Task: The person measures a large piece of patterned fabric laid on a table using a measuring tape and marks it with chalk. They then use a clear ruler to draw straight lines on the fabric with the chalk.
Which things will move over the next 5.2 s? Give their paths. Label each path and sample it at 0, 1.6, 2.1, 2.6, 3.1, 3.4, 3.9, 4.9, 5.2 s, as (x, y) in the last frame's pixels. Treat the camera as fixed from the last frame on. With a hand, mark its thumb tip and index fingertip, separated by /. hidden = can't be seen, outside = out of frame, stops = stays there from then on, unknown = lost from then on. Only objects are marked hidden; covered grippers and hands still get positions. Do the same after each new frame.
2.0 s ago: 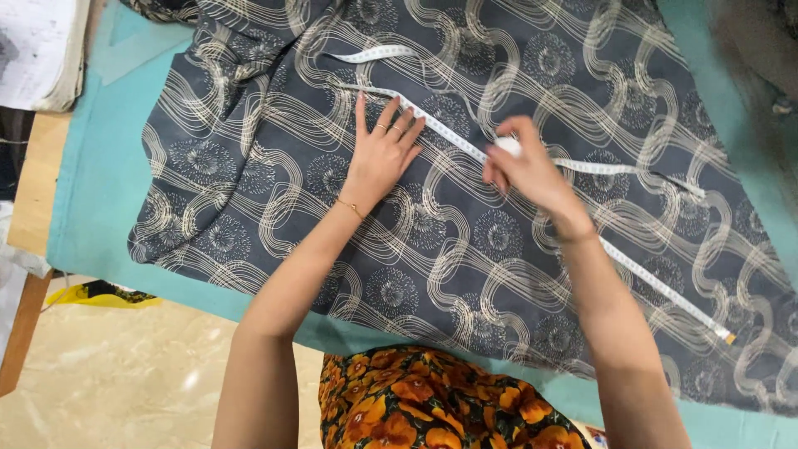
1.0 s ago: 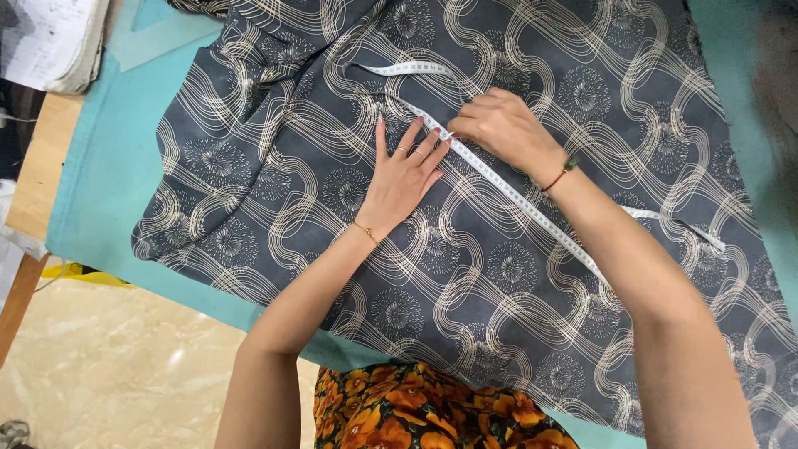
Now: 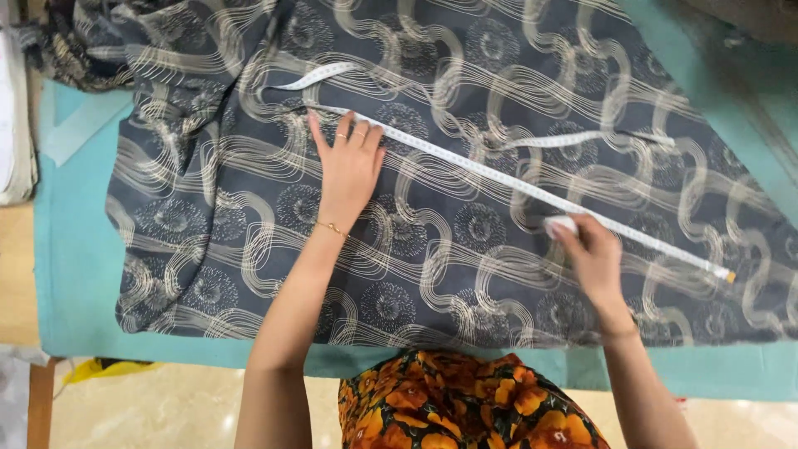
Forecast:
white measuring tape: (430, 150) (454, 196) (456, 200) (499, 172) (455, 169) (504, 190) (498, 189) (441, 156) (453, 153)
white tailor's chalk: (559, 226) (719, 315) (710, 301) (745, 306) (729, 329) (690, 342) (680, 334) (682, 320) (681, 314)
left hand: (384, 149)/(380, 129) (249, 135)/(244, 121) (348, 164)/(346, 149) (373, 105)/(360, 100) (368, 96)/(354, 91) (366, 93)/(350, 89) (356, 92)/(339, 86) unknown
right hand: (559, 230)/(560, 222) (694, 299)/(714, 304) (685, 290)/(699, 295) (724, 292)/(723, 293) (726, 315)/(730, 308) (695, 329)/(712, 313) (685, 324)/(704, 308) (679, 310)/(688, 303) (675, 302)/(686, 297)

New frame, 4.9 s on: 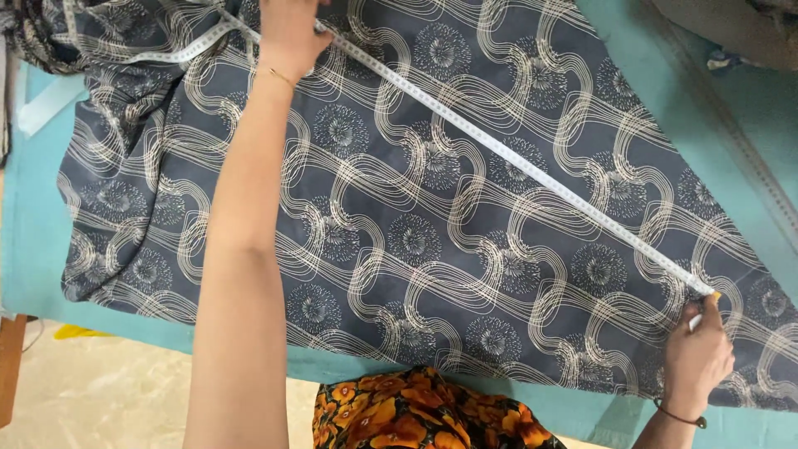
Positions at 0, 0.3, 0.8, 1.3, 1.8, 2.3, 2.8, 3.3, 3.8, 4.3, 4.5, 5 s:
white measuring tape: (449, 116) (450, 114) (457, 113) (459, 113) (439, 99) (415, 87) (417, 83) (427, 84) (521, 136) (533, 170) (541, 170) (579, 162)
white tailor's chalk: (694, 322) (694, 316) (699, 311) (713, 305) (510, 119) (365, 37) (404, 36) (446, 36) (775, 324) (758, 355) hidden hidden
right hand: (693, 311)/(706, 304) (690, 302)/(706, 297) (693, 297)/(710, 293) (701, 288)/(723, 286) (508, 103)/(508, 95) (366, 33)/(363, 29) (359, 43)/(363, 37) (447, 18)/(446, 21) outside/(776, 292) (736, 335)/(751, 340) (730, 338)/(748, 344) (761, 342)/(760, 340)

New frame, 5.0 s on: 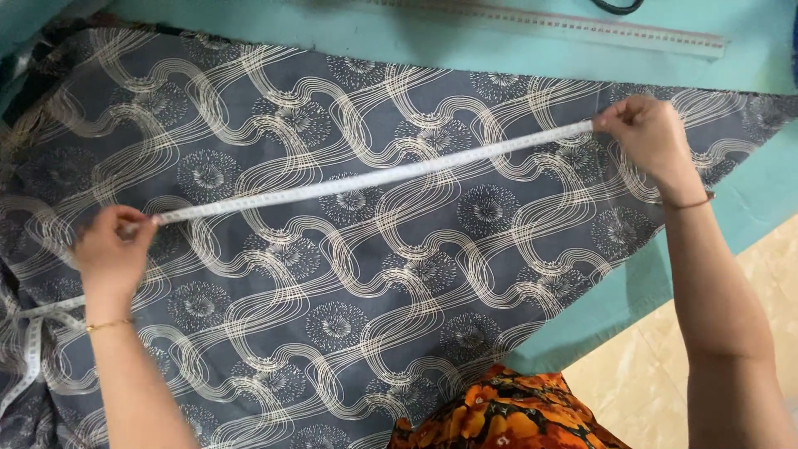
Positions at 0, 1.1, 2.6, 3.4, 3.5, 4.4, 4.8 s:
white measuring tape: (324, 188) (328, 123) (296, 130) (258, 132) (253, 131) (172, 142) (168, 145)
white tailor's chalk: hidden hidden hidden hidden hidden (177, 127) (124, 142)
left hand: (158, 222)/(142, 228) (167, 165)/(158, 168) (144, 172)/(120, 167) (155, 166)/(147, 161) (166, 165)/(150, 158) (179, 164)/(142, 149) (173, 167)/(138, 152)
right hand: (601, 123)/(601, 120) (568, 99)/(572, 67) (552, 102)/(563, 72) (541, 97)/(561, 72) (542, 97)/(561, 69) (165, 122)/(155, 115) (128, 137)/(125, 137)

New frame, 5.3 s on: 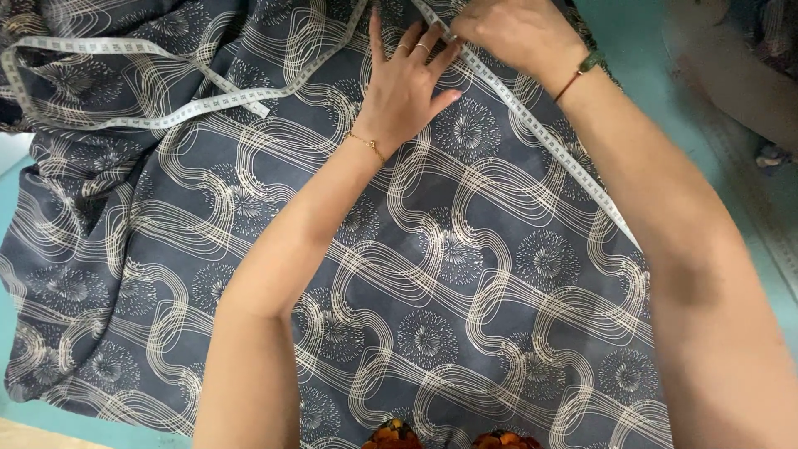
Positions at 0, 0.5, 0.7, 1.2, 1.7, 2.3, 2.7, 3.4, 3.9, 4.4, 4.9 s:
white measuring tape: (484, 74) (497, 83) (520, 85) (564, 147) (628, 210) (678, 186) (691, 182) (697, 205) (693, 210) (613, 160) (615, 158)
white tailor's chalk: (532, 91) (595, 163) (619, 192) outside outside outside outside outside outside outside outside
left hand: (460, 92)/(458, 41) (469, 94)/(466, 47) (478, 85)/(479, 42) (454, 54)/(463, 40) (458, 46)/(464, 39) (612, 19)/(630, 12) (605, 17)/(637, 7) (520, 37)/(556, 24) (528, 48)/(568, 33) (543, 53)/(580, 34) (555, 46)/(585, 34)

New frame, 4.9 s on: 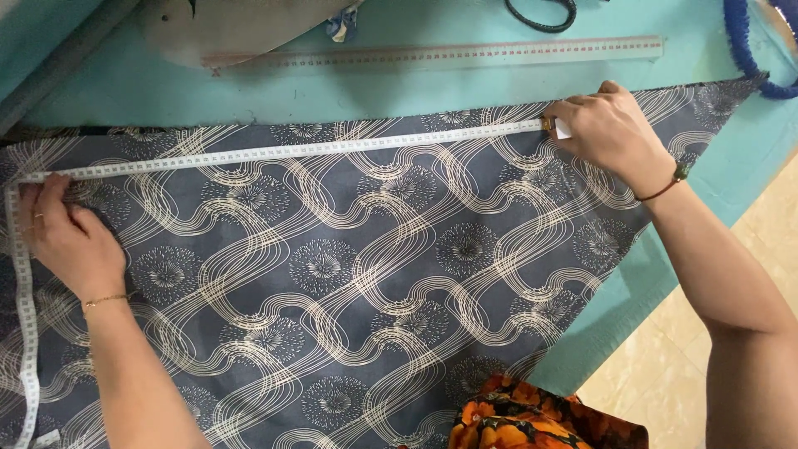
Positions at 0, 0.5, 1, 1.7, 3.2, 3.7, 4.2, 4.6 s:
white measuring tape: (243, 155) (244, 154) (246, 154) (239, 147) (122, 196) (114, 204) (130, 193) (150, 193)
white tailor's chalk: (562, 128) (560, 128) (577, 135) (566, 153) hidden hidden (144, 128) (424, 130)
left hand: (67, 218)/(67, 191) (57, 210)/(56, 180) (65, 213)/(68, 186) (68, 205)/(63, 186) (131, 206)/(95, 197) (134, 208)/(95, 199) (132, 206)/(92, 199) (66, 210)/(62, 201)

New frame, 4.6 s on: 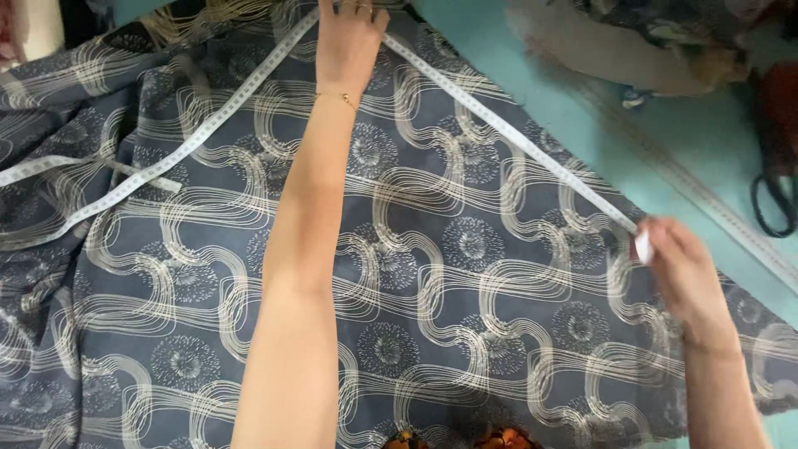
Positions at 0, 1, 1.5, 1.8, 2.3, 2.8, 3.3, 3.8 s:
white measuring tape: (449, 86) hidden hidden hidden (165, 216) (180, 217) stops
white tailor's chalk: (643, 246) (739, 192) (698, 241) (584, 319) (485, 329) (451, 349) (470, 413) (519, 407)
long clear ruler: (667, 168) (606, 93) (577, 99) (514, 180) (439, 203) (394, 216) (359, 272) (472, 250)
right hand: (654, 229)/(640, 227) (697, 198)/(724, 189) (669, 236)/(684, 248) (562, 308)/(563, 310) (475, 316)/(483, 318) (439, 336)/(446, 339) (450, 398)/(456, 400) (501, 388)/(505, 397)

